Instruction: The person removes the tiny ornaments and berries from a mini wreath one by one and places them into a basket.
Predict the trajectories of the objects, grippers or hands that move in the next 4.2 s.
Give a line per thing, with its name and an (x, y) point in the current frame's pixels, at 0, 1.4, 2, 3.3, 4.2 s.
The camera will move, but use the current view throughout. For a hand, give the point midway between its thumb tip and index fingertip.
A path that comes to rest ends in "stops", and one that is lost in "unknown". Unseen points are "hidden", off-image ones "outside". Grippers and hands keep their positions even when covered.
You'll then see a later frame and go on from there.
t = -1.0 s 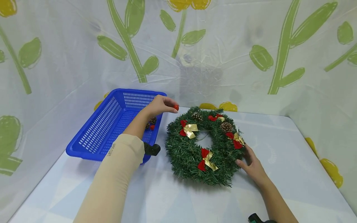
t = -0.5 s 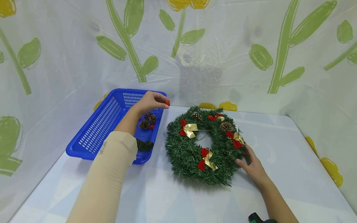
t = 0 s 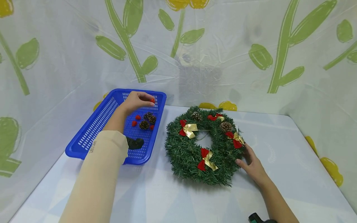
small red berry: (153, 100) (134, 128) stops
left hand: (153, 103) (134, 130) (132, 131) (136, 119) (152, 105)

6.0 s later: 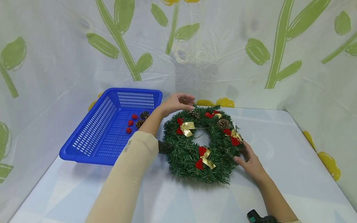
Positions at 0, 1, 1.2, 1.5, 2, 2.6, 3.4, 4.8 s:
large round pine cone: (223, 124) (223, 124) (223, 124) (223, 124) (223, 124) (223, 124) (217, 117) (206, 104)
left hand: (193, 103) (221, 111) (225, 113) (226, 115) (227, 121) (227, 122) (221, 115) (210, 102)

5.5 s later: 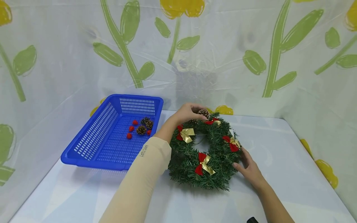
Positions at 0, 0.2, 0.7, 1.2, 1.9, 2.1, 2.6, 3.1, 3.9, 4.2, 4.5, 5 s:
large round pine cone: (203, 114) (199, 115) (191, 116) (184, 114) (164, 113) (157, 113) (145, 118) (141, 125) (141, 134) (143, 136) (141, 139) (141, 140)
left hand: (206, 113) (202, 114) (193, 114) (184, 114) (165, 112) (158, 113) (145, 117) (141, 124) (142, 135) (142, 137) stops

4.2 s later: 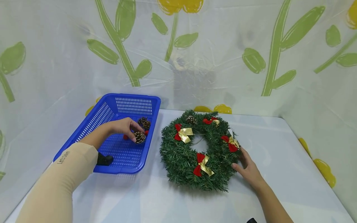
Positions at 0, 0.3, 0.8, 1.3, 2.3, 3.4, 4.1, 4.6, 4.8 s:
left hand: (139, 138) (137, 141) (137, 140) (139, 133) (156, 111) (183, 104) (193, 109) (195, 114) (194, 116)

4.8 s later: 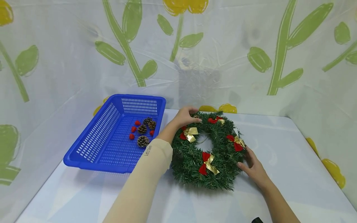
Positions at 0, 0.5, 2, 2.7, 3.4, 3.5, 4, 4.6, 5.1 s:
small narrow pine cone: (196, 119) (196, 120) (187, 104) (173, 99) (155, 95) (152, 94) (137, 96) (125, 102) (126, 109)
left hand: (199, 115) (198, 119) (190, 104) (177, 99) (159, 95) (156, 95) (140, 95) (126, 100) (126, 107)

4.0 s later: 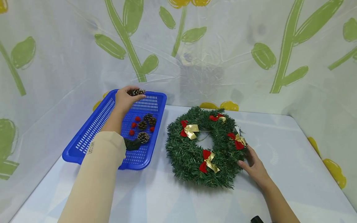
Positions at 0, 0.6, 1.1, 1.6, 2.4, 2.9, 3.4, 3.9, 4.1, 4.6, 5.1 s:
small narrow pine cone: (137, 92) (125, 98) (126, 105) (126, 109) (130, 114) stops
left hand: (140, 91) (127, 96) (125, 103) (126, 108) (128, 114) (126, 107) (127, 100) (135, 88) (141, 86) (154, 87) (167, 86)

